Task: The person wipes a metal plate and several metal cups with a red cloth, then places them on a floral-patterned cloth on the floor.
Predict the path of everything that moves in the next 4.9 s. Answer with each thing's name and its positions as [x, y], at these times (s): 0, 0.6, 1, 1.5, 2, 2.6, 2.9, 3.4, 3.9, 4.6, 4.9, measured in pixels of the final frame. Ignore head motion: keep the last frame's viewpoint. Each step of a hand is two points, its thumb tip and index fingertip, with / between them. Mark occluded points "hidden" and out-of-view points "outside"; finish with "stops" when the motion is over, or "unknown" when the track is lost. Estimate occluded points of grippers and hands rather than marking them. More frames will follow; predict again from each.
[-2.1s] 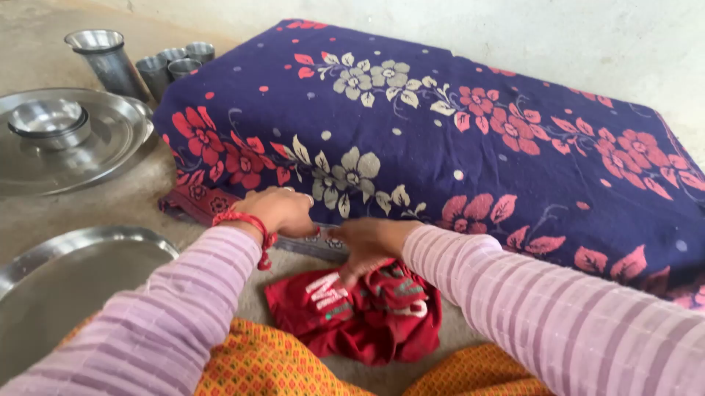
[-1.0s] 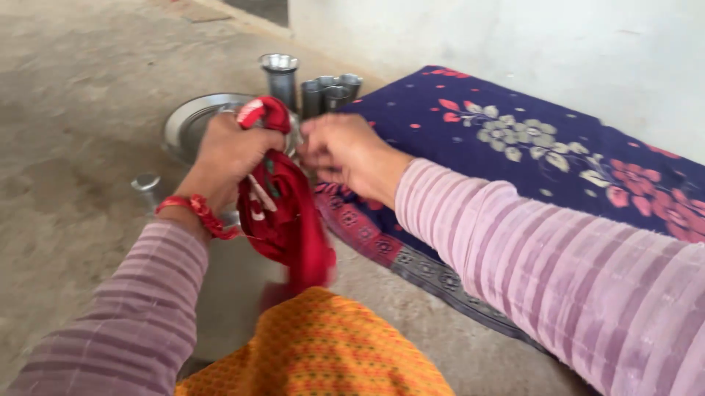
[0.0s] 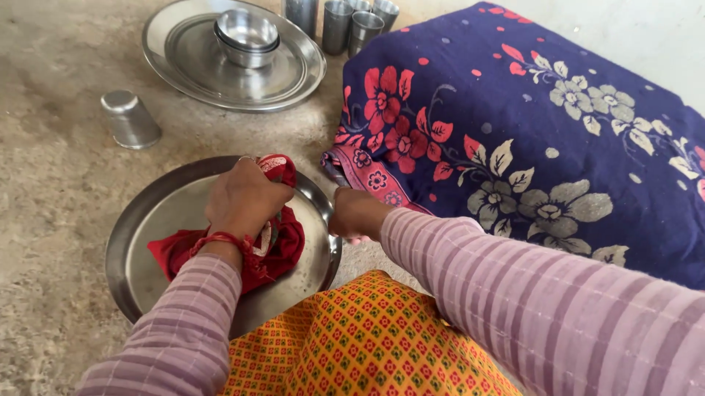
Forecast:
red printed cloth: [262, 236] [285, 216] [614, 62] hidden hidden hidden hidden hidden hidden outside hidden
round steel plate with raised rim: [224, 247] [240, 235] [496, 103] hidden hidden hidden hidden hidden hidden hidden hidden
left hand: [288, 194]/[259, 178] [309, 157]/[273, 145] outside unknown
right hand: [335, 231]/[348, 220] [345, 184]/[340, 167] outside unknown

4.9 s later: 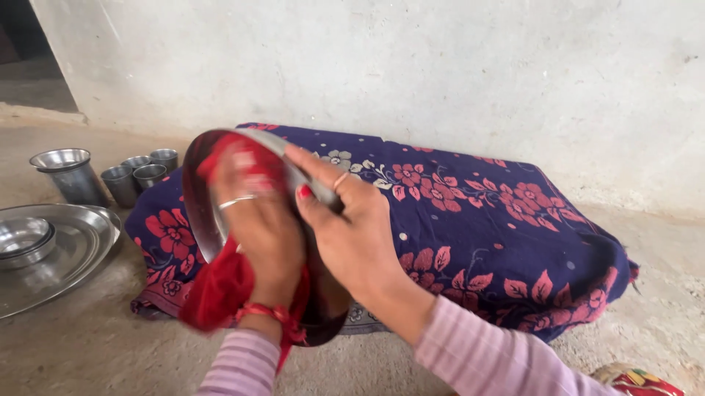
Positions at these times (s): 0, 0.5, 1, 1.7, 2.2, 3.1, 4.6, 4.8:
red printed cloth: [233, 242] [250, 263] [247, 262] [291, 263] [219, 214] [253, 226] [213, 248] [250, 255]
round steel plate with raised rim: [270, 233] [255, 231] [255, 206] [270, 191] [278, 152] [311, 214] [274, 225] [285, 199]
left hand: [263, 185]/[234, 154] [222, 188]/[191, 173] [270, 200]/[229, 175] [360, 216]/[329, 165] [298, 234]/[297, 199] [285, 233]/[273, 197] [219, 175]/[204, 167] [299, 191]/[290, 174]
right hand: [304, 189]/[298, 149] [277, 193]/[258, 147] [282, 159]/[265, 112] [316, 142]/[302, 102] [339, 158]/[368, 95] [362, 216]/[363, 189] [337, 155]/[316, 172] [366, 145]/[345, 157]

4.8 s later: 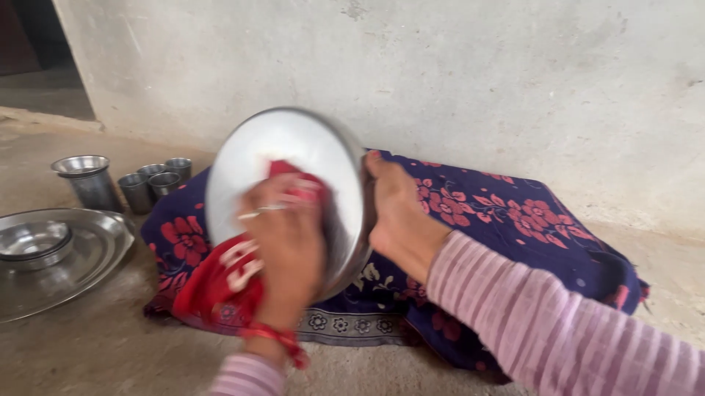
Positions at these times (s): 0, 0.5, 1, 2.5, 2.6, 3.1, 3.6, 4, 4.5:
red printed cloth: [253, 259] [251, 261] [235, 254] [245, 275] [257, 282] [256, 258] [281, 285] [286, 294] [311, 311]
round steel plate with raised rim: [289, 206] [276, 211] [274, 226] [306, 249] [315, 260] [312, 242] [322, 247] [323, 273] [345, 292]
left hand: [304, 197]/[296, 180] [218, 184]/[183, 155] [236, 175]/[203, 142] [253, 163]/[248, 169] [273, 165]/[260, 165] [257, 154]/[245, 149] [260, 174]/[259, 166] [298, 192]/[286, 178] [322, 223]/[312, 214]
right hand: [369, 155]/[349, 166] [342, 151]/[322, 172] [325, 167]/[303, 198] [275, 246]/[309, 226] [283, 240]/[311, 223] [299, 216]/[332, 212] [309, 230]/[335, 223] [306, 237]/[326, 233] [322, 261]/[340, 256]

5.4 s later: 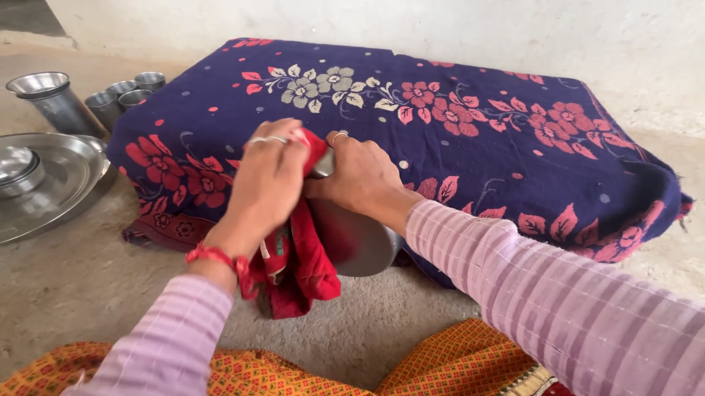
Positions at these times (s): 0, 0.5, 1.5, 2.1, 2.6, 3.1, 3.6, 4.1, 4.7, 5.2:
red printed cloth: [297, 231] [289, 232] [277, 233] [266, 235] [274, 232] [274, 235] [279, 237] [287, 229] [278, 235] [282, 237]
round steel plate with raised rim: [336, 215] [328, 214] [318, 216] [313, 215] [320, 212] [315, 214] [309, 214] [300, 209] [290, 212] [291, 211]
left hand: [294, 139]/[292, 131] [282, 149]/[281, 129] [283, 156]/[260, 147] [249, 154]/[230, 154] [262, 150]/[239, 151] [265, 152]/[242, 151] [274, 157]/[259, 152] [277, 163]/[262, 147] [256, 139]/[249, 149] [225, 120]/[233, 158]
right hand: [305, 190]/[330, 156] [299, 198]/[323, 151] [297, 210]/[316, 169] [297, 206]/[315, 171] [296, 201]/[313, 163] [296, 208]/[310, 165] [303, 200]/[311, 149] [307, 203]/[301, 122] [280, 171]/[268, 133] [276, 170]/[272, 133]

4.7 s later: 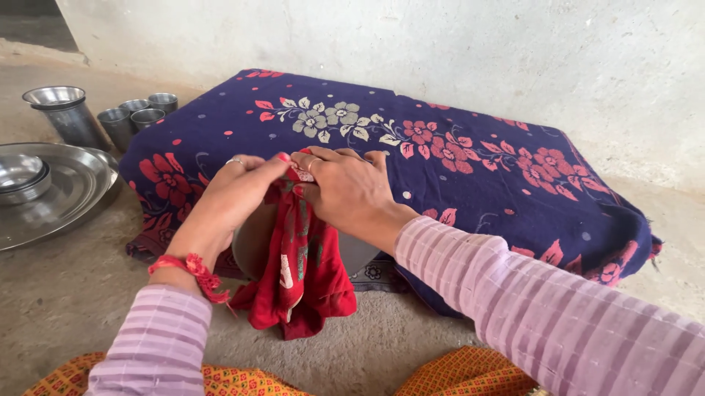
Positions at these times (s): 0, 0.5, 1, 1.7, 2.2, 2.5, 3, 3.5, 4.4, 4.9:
red printed cloth: [297, 251] [303, 253] [307, 248] [316, 246] [321, 247] [326, 248] [320, 252] [348, 253] [345, 255] [326, 251]
left hand: [286, 163]/[274, 171] [260, 144]/[258, 178] [260, 151]/[266, 172] [268, 171]/[272, 187] [270, 170]/[273, 189] [271, 169]/[273, 188] [264, 180]/[271, 184] [267, 173]/[271, 190] [262, 178]/[266, 191] [259, 184]/[267, 187]
right hand: [306, 192]/[298, 158] [304, 192]/[300, 159] [286, 186]/[314, 174] [309, 164]/[326, 153] [321, 160]/[335, 152] [344, 162]/[355, 149] [297, 183]/[299, 151] [370, 170]/[372, 160] [360, 176]/[361, 160] [290, 190]/[286, 161]

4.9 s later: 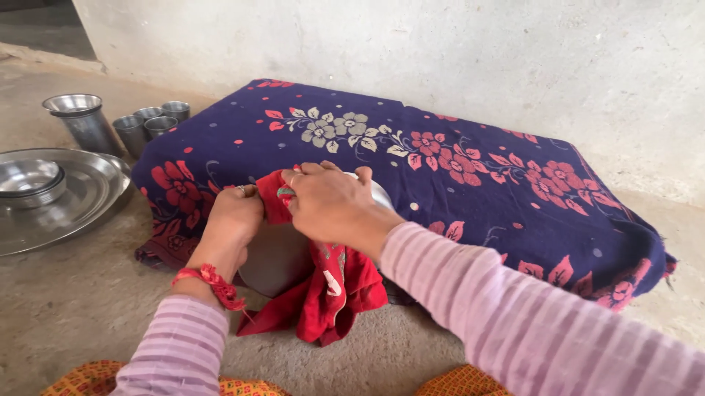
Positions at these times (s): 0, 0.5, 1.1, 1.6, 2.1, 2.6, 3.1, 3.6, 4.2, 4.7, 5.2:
red printed cloth: [328, 264] [341, 260] [328, 207] [308, 168] [326, 141] [308, 158] [280, 154] [298, 180] [312, 142] [281, 167] [258, 145]
round steel plate with raised rim: [311, 233] [308, 236] [318, 193] [291, 147] [252, 108] [255, 108] [260, 122] [262, 133] [283, 151] [285, 155] [288, 148]
left hand: [265, 195]/[272, 199] [266, 186]/[268, 202] [240, 149]/[252, 154] [185, 135]/[199, 132] [148, 130]/[174, 113] [151, 141]/[180, 119] [158, 150]/[187, 128] [164, 155]/[192, 131] [185, 162]/[207, 146] [194, 164]/[216, 147] [191, 163]/[215, 143]
right hand: [295, 204]/[291, 174] [350, 181]/[353, 166] [267, 141]/[252, 121] [284, 20]/[297, 37] [299, 43]/outside [281, 86]/[242, 37] [264, 196]/[226, 93] [335, 183]/[253, 161] [360, 41]/[382, 22] [287, 222]/[253, 113] [257, 153]/[232, 84]

